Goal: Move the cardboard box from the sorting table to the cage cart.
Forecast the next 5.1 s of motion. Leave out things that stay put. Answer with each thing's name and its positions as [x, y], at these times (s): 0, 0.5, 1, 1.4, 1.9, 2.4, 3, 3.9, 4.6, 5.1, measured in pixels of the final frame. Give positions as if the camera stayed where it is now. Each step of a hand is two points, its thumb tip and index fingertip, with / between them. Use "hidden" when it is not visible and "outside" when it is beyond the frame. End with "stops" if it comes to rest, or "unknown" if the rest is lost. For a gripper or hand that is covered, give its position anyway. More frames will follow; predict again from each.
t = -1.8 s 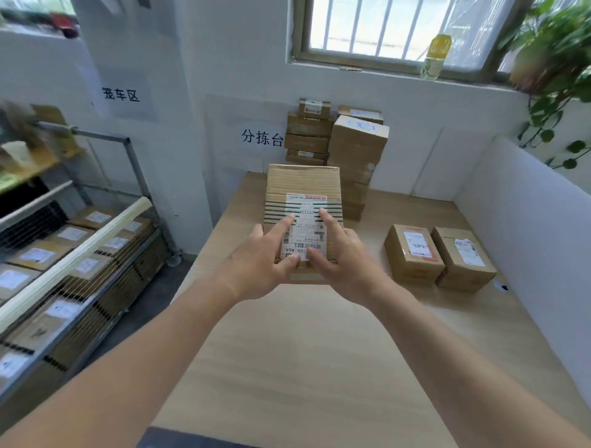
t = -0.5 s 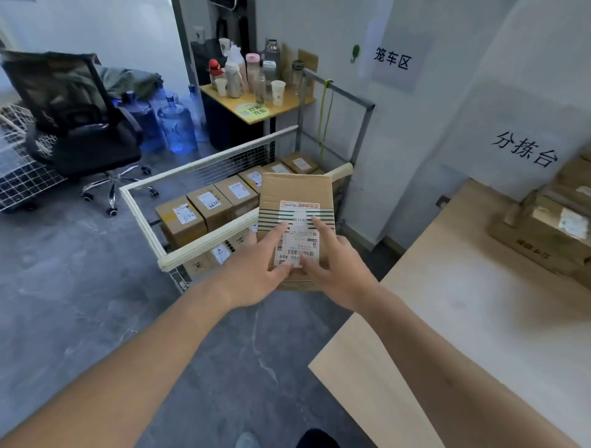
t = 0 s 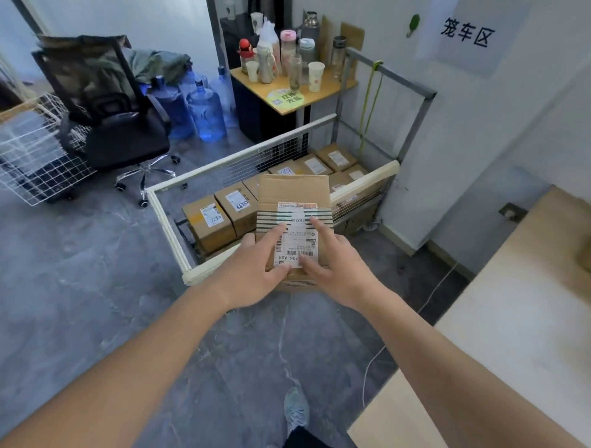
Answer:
cardboard box with green-striped tape: [294, 229] [273, 183] [256, 163] [275, 168] [282, 183] [286, 202] [288, 214] stops
left hand: [289, 261]/[281, 218] [269, 203]/[264, 177] [253, 172]/[250, 160] [273, 173]/[268, 167] [277, 182]/[272, 183] [288, 209]/[280, 205] [291, 226]/[284, 217] [274, 193]/[272, 190] [268, 119]/[275, 105] [329, 85]/[345, 59]
right hand: [301, 253]/[316, 212] [279, 200]/[291, 171] [262, 172]/[273, 156] [281, 170]/[287, 162] [285, 175]/[287, 175] [298, 206]/[290, 199] [297, 220]/[292, 212] [279, 189]/[281, 186] [273, 119]/[284, 109] [341, 84]/[359, 66]

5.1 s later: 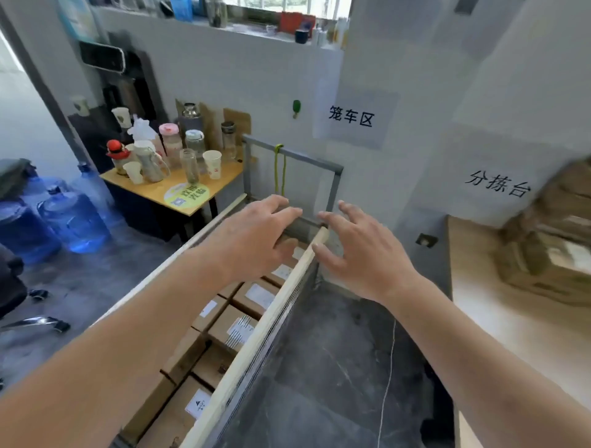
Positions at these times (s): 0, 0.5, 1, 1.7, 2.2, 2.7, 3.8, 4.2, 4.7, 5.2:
left hand: [296, 241]/[300, 204] [489, 295]/[494, 245] outside outside unknown
right hand: [314, 242]/[320, 208] [508, 317]/[514, 270] outside unknown

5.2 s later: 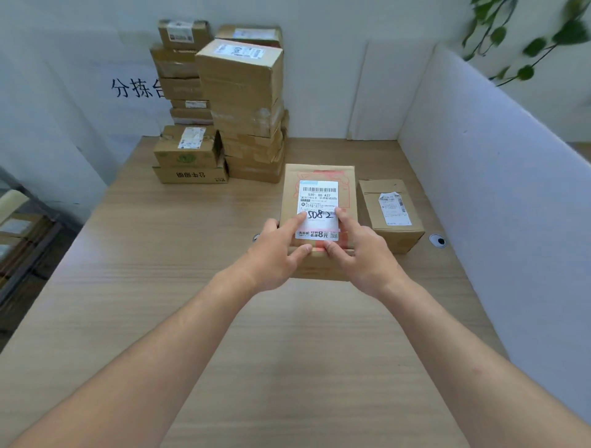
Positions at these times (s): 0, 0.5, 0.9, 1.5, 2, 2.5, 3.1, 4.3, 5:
cardboard box with red tape and 508-2 label: [319, 216] [255, 209] [181, 215] outside outside outside outside outside outside
left hand: [308, 243]/[302, 210] [224, 266]/[217, 204] [145, 295]/[120, 216] outside outside outside outside outside outside
right hand: [326, 240]/[339, 204] [237, 265]/[269, 199] [154, 292]/[186, 204] outside outside outside outside outside outside

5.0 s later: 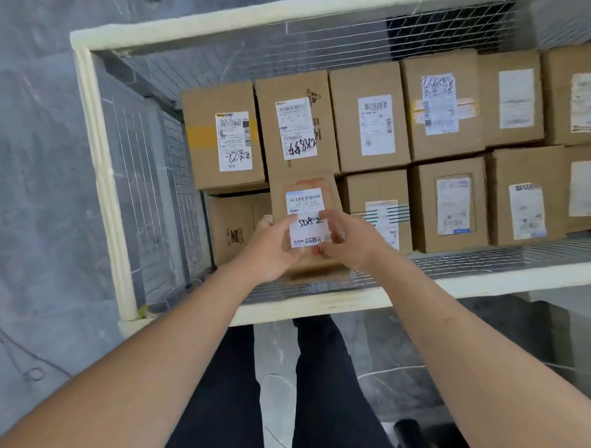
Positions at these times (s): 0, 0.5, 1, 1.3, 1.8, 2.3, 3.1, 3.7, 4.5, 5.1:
left hand: [302, 249]/[294, 213] [304, 257]/[304, 206] [299, 239]/[303, 206] [301, 239]/[299, 223] [309, 284]/[315, 228] unknown
right hand: [321, 245]/[319, 214] [331, 268]/[326, 209] [327, 233]/[329, 214] [326, 232]/[328, 212] [330, 298]/[363, 224] unknown

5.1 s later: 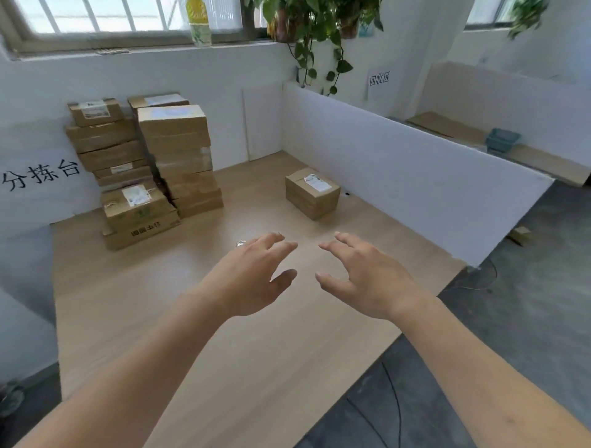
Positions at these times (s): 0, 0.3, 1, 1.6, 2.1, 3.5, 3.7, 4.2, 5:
cardboard box with clipped-corner label: [312, 192] [312, 192] [312, 192] [312, 192] [315, 200] [320, 173] [318, 180] [258, 251] outside
left hand: [295, 268]/[296, 238] [316, 225]/[313, 207] [349, 193]/[340, 185] [332, 195]/[323, 191] [320, 197]/[310, 190] [352, 175]/[335, 159] [362, 184]/[340, 166] [331, 268]/[287, 247] outside
right hand: [317, 269]/[320, 237] [330, 225]/[332, 206] [364, 192]/[356, 183] [344, 188]/[338, 185] [334, 192]/[329, 185] [358, 164]/[347, 147] [368, 170]/[352, 151] [328, 246]/[302, 218] outside

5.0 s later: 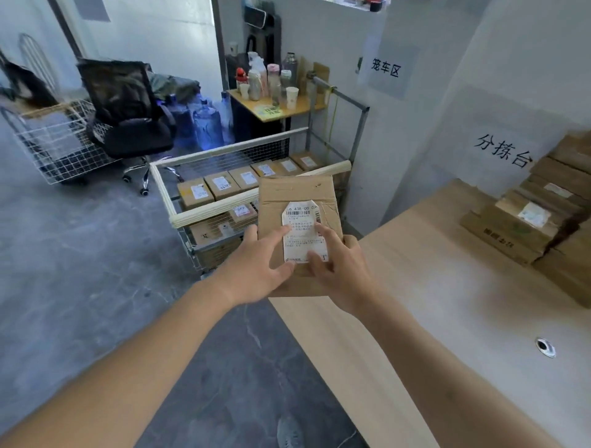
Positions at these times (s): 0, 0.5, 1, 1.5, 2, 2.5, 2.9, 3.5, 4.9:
cardboard box with clipped-corner label: [300, 233] [233, 189] [183, 168] [190, 160] [201, 172] [202, 195] [205, 207] [207, 215] [173, 142]
left hand: [295, 258]/[287, 220] [233, 207]/[222, 183] [182, 181]/[178, 166] [190, 167]/[185, 161] [198, 169]/[194, 170] [199, 191]/[196, 192] [204, 215]/[199, 204] [206, 223]/[204, 211] [200, 117]/[208, 114]
right hand: [312, 249]/[318, 220] [244, 197]/[246, 177] [191, 175]/[197, 161] [197, 161]/[199, 154] [205, 164]/[206, 165] [205, 190]/[206, 190] [215, 211]/[208, 198] [213, 217]/[212, 211] [200, 120]/[211, 121]

